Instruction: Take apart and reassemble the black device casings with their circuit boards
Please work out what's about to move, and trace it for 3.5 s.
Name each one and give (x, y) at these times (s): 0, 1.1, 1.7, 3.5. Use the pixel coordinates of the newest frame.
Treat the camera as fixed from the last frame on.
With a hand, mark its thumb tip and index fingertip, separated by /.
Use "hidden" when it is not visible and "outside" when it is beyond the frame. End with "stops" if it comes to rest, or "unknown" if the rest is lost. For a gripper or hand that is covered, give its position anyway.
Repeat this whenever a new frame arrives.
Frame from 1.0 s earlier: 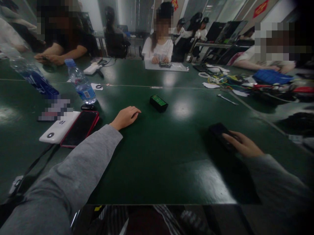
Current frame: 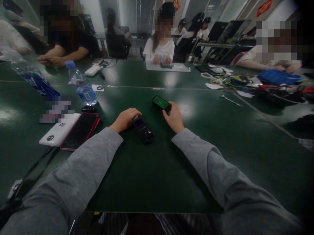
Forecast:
black device casing: (161, 105) (154, 107) (166, 104) (168, 103)
green circuit board with small screen: (161, 102) hidden (155, 107) (155, 107)
right hand: (163, 111)/(166, 103) (155, 116)/(154, 105) (167, 110)/(171, 100) (207, 138)/(207, 130)

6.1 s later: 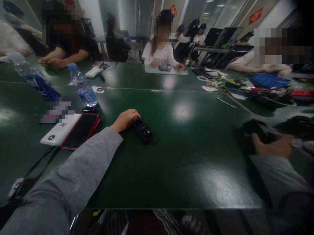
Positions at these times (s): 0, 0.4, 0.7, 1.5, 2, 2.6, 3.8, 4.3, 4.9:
black device casing: (260, 133) (156, 113) (150, 112) (150, 116) (149, 116) (149, 114) (146, 114) (146, 113) (143, 112)
left hand: (137, 117)/(140, 118) (135, 115)/(140, 113) (135, 115)/(138, 111) (136, 115)/(140, 112) (134, 115)/(140, 111) (135, 114)/(140, 111) (134, 115)/(140, 110) (133, 115)/(140, 109) (131, 111)/(135, 108)
right hand: (246, 133)/(270, 132) (187, 121)/(187, 114) (184, 124)/(184, 117) (153, 123)/(154, 115) (154, 127)/(154, 113) (142, 141)/(142, 122) (147, 132)/(145, 122) (147, 133)/(145, 123) (148, 133)/(147, 124)

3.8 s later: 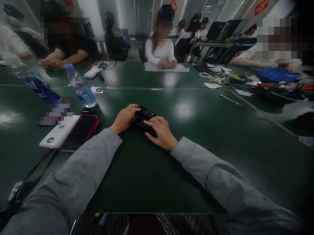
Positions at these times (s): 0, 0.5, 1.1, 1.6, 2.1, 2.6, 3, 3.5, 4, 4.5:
black device casing: (145, 126) (145, 126) (146, 126) (152, 123) (153, 122) (155, 121) stops
left hand: (133, 115)/(140, 110) (132, 115)/(140, 109) (130, 112)/(134, 108) (130, 112)/(133, 108) (130, 112)/(133, 108) (130, 112)/(133, 108) (131, 113)/(134, 108) (133, 114)/(135, 108) (135, 115)/(138, 108) (134, 115)/(137, 108)
right hand: (147, 133)/(144, 122) (147, 134)/(144, 123) (148, 134)/(147, 124) (152, 128)/(154, 122) (154, 125)/(156, 122) (155, 124)/(157, 121) stops

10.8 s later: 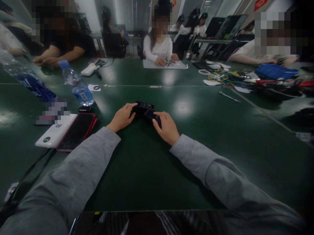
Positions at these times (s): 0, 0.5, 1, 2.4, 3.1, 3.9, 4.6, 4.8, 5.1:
black device casing: (153, 117) (153, 117) (153, 117) (154, 117) (148, 121) (167, 108) stops
left hand: (134, 113)/(137, 104) (134, 113)/(137, 104) (134, 113)/(137, 104) (134, 112)/(136, 104) (132, 109)/(133, 105) (130, 109)/(131, 106) stops
right hand: (154, 120)/(153, 114) (154, 120)/(153, 114) (154, 120)/(153, 114) (153, 122)/(153, 114) (150, 126)/(148, 113) (170, 111)/(173, 101) (151, 115)/(147, 105) stops

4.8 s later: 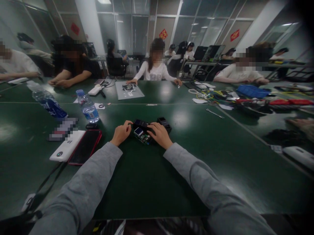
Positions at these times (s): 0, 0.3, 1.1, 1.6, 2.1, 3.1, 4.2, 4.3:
black device casing: (164, 125) (164, 125) (164, 125) (164, 125) (164, 125) (166, 126) (175, 145) (175, 145)
black device casing: (142, 125) (143, 126) (153, 124) (152, 125) (152, 136) (154, 137) (158, 145) (158, 144)
green circuit board with small screen: (142, 136) (142, 136) (142, 136) (140, 135) (134, 145) (132, 140) stops
green circuit board with small screen: hidden hidden (144, 125) (144, 125) (148, 145) (145, 147) stops
left hand: (130, 125)/(132, 124) (130, 125)/(131, 123) (129, 125)/(131, 123) (141, 133)/(139, 127) (137, 140)/(133, 132) (132, 141)/(133, 130) stops
right hand: (148, 131)/(147, 125) (147, 132)/(146, 123) (155, 129)/(155, 123) (149, 132)/(147, 128) (148, 148)/(149, 142) (158, 136)/(157, 135) (151, 144)/(151, 141) (149, 144)/(150, 141)

